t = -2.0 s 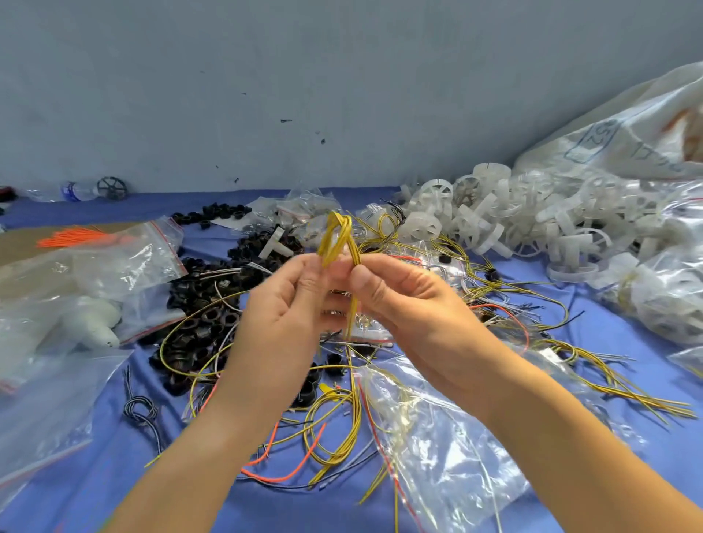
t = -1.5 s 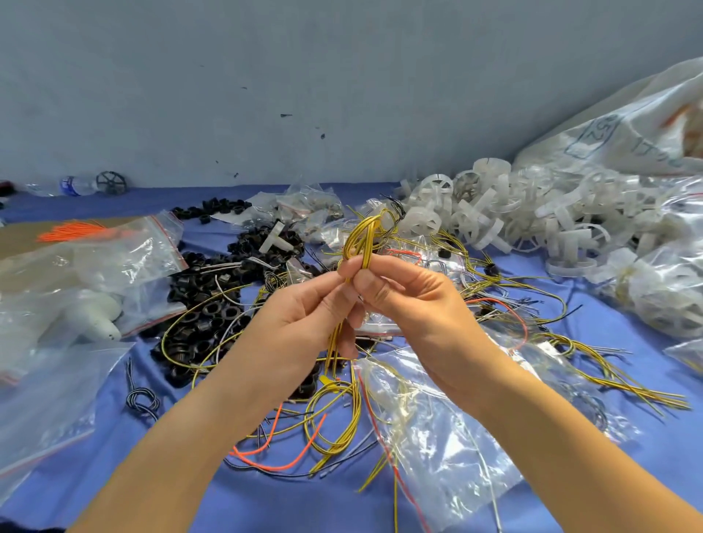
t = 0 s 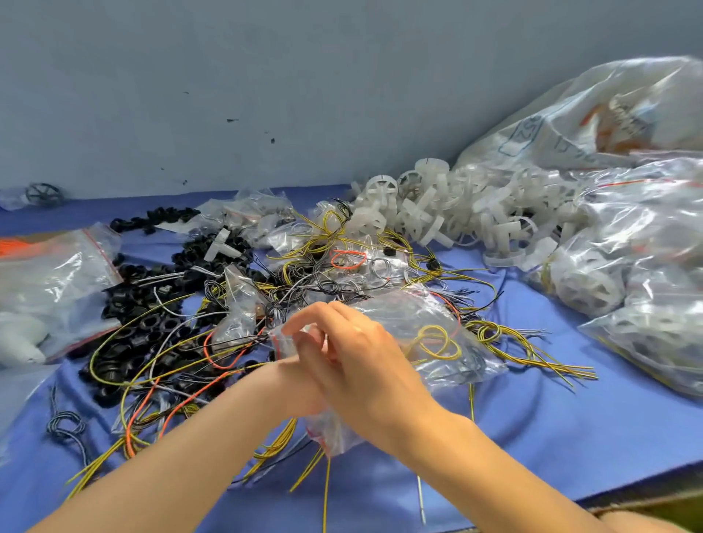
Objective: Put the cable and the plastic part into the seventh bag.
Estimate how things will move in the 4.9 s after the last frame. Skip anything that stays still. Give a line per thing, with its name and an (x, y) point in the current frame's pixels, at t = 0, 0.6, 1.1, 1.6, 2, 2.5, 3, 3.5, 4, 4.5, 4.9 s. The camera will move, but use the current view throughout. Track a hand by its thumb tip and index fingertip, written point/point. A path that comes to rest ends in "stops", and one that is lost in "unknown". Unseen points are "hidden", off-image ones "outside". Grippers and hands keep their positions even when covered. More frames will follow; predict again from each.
coiled yellow cable: (435, 344) (438, 355) (442, 367) (443, 357) (445, 379) stops
clear zip bag with red seal: (390, 357) (404, 370) (368, 390) (361, 391) (362, 405) stops
coiled white cable: hidden hidden hidden hidden hidden hidden hidden hidden hidden (451, 244) (373, 232)
right hand: (297, 334)/(284, 331) (314, 336)/(300, 333) (302, 337)/(291, 337) (315, 330)/(301, 330) (454, 266)/(439, 267) (482, 292)/(468, 290) (443, 292)/(439, 294) (443, 288)/(436, 295) (436, 290)/(435, 283) (467, 234)/(463, 242) (389, 220)/(386, 233)

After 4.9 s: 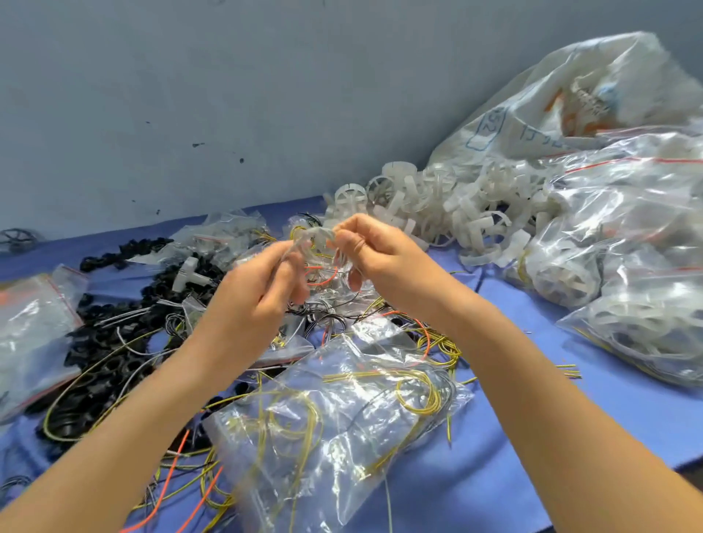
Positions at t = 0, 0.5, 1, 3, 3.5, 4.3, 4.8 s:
coiled yellow cable: (417, 393) (417, 393) (417, 393) (415, 396) (430, 388) (432, 382) (433, 379)
clear zip bag with red seal: (330, 429) (330, 429) (330, 429) (356, 402) (358, 400) (321, 396) (348, 399)
coiled white cable: (319, 251) (250, 318) (260, 336) hidden hidden hidden hidden
left hand: (299, 255)/(317, 263) (209, 306)/(231, 322) (237, 330)/(269, 356) unknown
right hand: (336, 235)/(332, 250) (287, 327)/(274, 346) (238, 369)/(235, 379) (226, 371)/(221, 361) (229, 362)/(228, 356) (287, 340)/(283, 328) (314, 368)/(314, 359)

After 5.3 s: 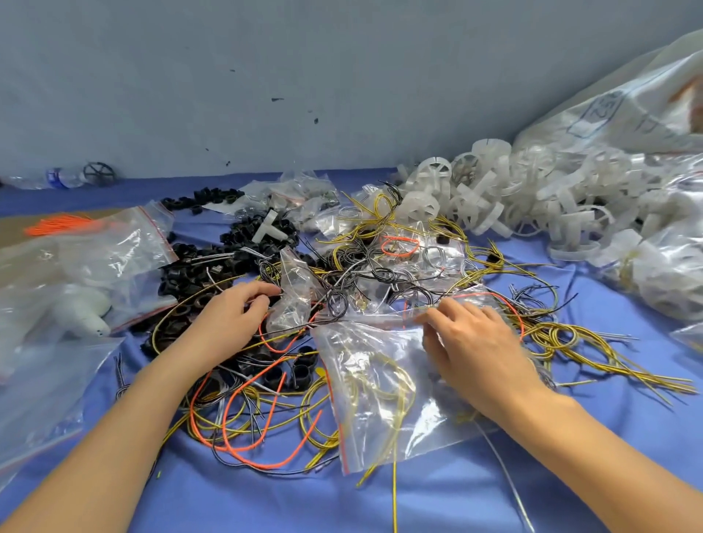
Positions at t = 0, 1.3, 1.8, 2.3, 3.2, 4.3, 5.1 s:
coiled yellow cable: hidden (508, 374) (510, 375) (509, 377) (456, 406) (450, 396) (450, 396)
clear zip bag with red seal: (417, 387) (446, 375) (455, 377) (432, 383) (395, 377) (394, 387) (394, 387)
coiled white cable: hidden (503, 372) (513, 373) (506, 369) hidden (473, 368) hidden
black plastic nut: (267, 299) hidden hidden hidden (439, 388) stops
white plastic spoked wheel with stem: (417, 208) (417, 208) (417, 208) (417, 208) (417, 208) (454, 183) (378, 277)
left hand: (266, 295)/(284, 287) (382, 364)/(382, 373) unknown
right hand: (429, 330)/(424, 326) (371, 336)/(365, 335) (360, 349)/(348, 347) (379, 331)/(356, 309) (413, 295)/(404, 288) (511, 226)/(506, 205) (397, 284)/(366, 281)

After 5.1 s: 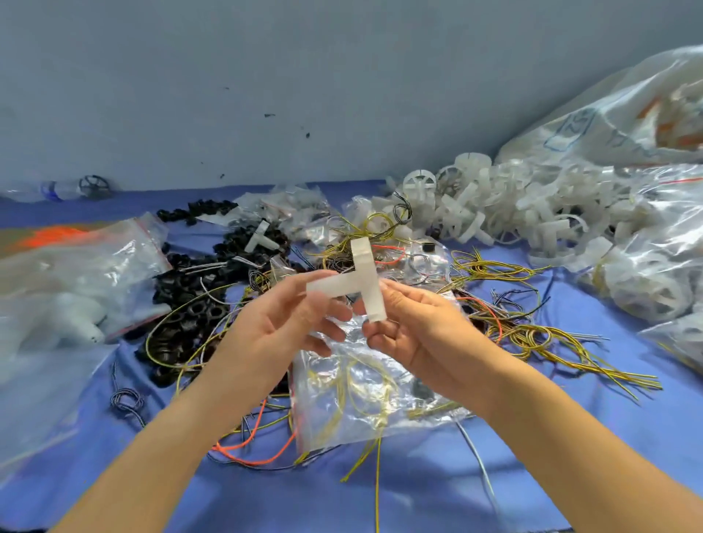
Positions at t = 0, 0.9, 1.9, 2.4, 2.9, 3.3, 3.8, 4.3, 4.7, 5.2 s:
coiled yellow cable: (437, 408) (483, 378) (471, 392) (471, 399) (479, 381) (466, 400) (466, 400) (466, 400) (466, 400) (478, 384)
clear zip bag with red seal: (379, 390) (409, 367) (401, 369) (398, 374) (378, 377) (371, 387) (371, 387) (371, 387) (371, 387) (383, 364)
coiled white cable: hidden (459, 373) (450, 383) (452, 387) (454, 386) (455, 386) (455, 386) (455, 386) (455, 386) (461, 372)
white plastic spoked wheel with stem: (358, 281) (304, 351) hidden hidden (441, 325) (423, 338) (423, 338) (423, 338) (423, 338) (427, 333)
white plastic spoked wheel with stem: hidden hidden hidden hidden hidden hidden hidden (505, 204) (418, 266) (226, 328)
left hand: (324, 294)/(343, 282) (282, 353)/(302, 356) unknown
right hand: (375, 288)/(348, 286) (323, 348)/(316, 356) (298, 372)/(285, 379) (289, 372)/(278, 385) (344, 332)/(317, 310) (424, 267)/(410, 260) (513, 238)/(499, 239) (529, 197)/(523, 194) (417, 246)/(411, 230) (327, 362)/(264, 348)

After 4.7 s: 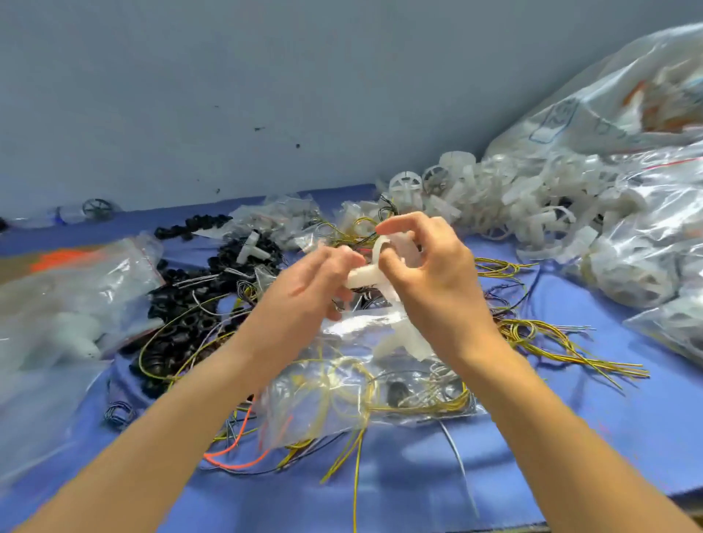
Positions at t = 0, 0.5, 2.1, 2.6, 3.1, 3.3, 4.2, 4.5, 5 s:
coiled yellow cable: (451, 400) (462, 381) hidden (444, 391) (443, 386) stops
clear zip bag with red seal: (368, 379) (355, 368) (364, 361) (370, 359) stops
coiled white cable: (437, 387) (442, 370) hidden hidden (426, 378) (430, 374) stops
black plastic nut: (398, 392) hidden hidden hidden hidden (403, 383) (388, 376) (388, 376) hidden
white plastic spoked wheel with stem: (404, 339) (411, 332) hidden hidden (410, 333) stops
white plastic spoked wheel with stem: (384, 267) (216, 337) (364, 345) stops
small clear bag of metal hardware: hidden hidden hidden hidden hidden hidden hidden (436, 252) (445, 189)
left hand: (350, 253)/(372, 263) (204, 339)/(212, 351) (371, 333)/(383, 341) unknown
right hand: (384, 248)/(377, 232) (303, 365)/(240, 356) (366, 299)/(347, 281) (390, 321)/(382, 304) (400, 295)/(393, 289) (409, 284)/(402, 278) (499, 248)/(484, 242) (504, 246)/(490, 240) (458, 220)/(473, 194)

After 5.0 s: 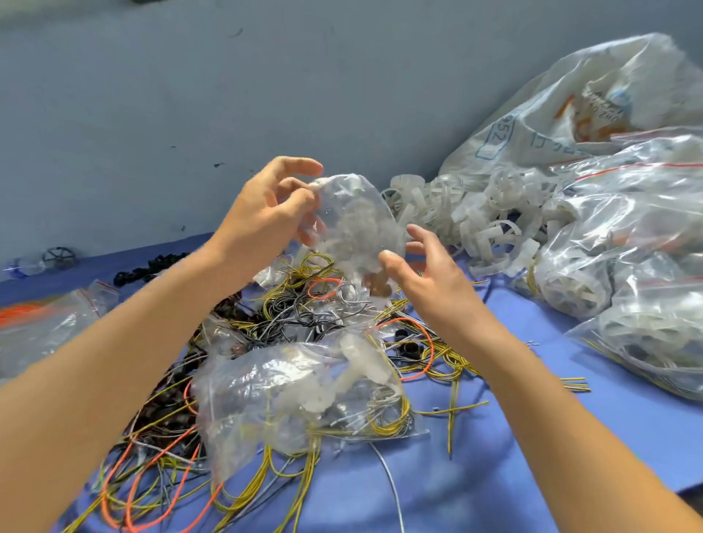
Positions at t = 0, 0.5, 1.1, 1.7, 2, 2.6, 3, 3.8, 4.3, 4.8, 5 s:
small clear bag of metal hardware: (354, 229) (298, 294) (446, 273) (498, 264) stops
small clear bag of metal hardware: hidden hidden (364, 287) (364, 287) (371, 274) (384, 245) (393, 234) (302, 279) (242, 319) (241, 325) (253, 326)
left hand: (308, 197)/(322, 173) (261, 290)/(290, 290) (235, 297)/(250, 295) (341, 270)/(349, 270) (379, 284)/(398, 268) (368, 218)/(370, 217) (366, 208)/(367, 209) (287, 291)/(299, 288) (221, 337)/(244, 321) (221, 332)/(232, 323) (229, 332)/(256, 325)
right hand: (384, 252)/(401, 223) (300, 307)/(296, 304) (427, 271)/(432, 262) (448, 245)/(446, 252) (426, 255)/(418, 260) (407, 252)/(400, 251) (425, 218)/(403, 223) (317, 279)/(306, 275) (249, 331)/(229, 325) (243, 356)/(230, 328) (251, 345)/(246, 325)

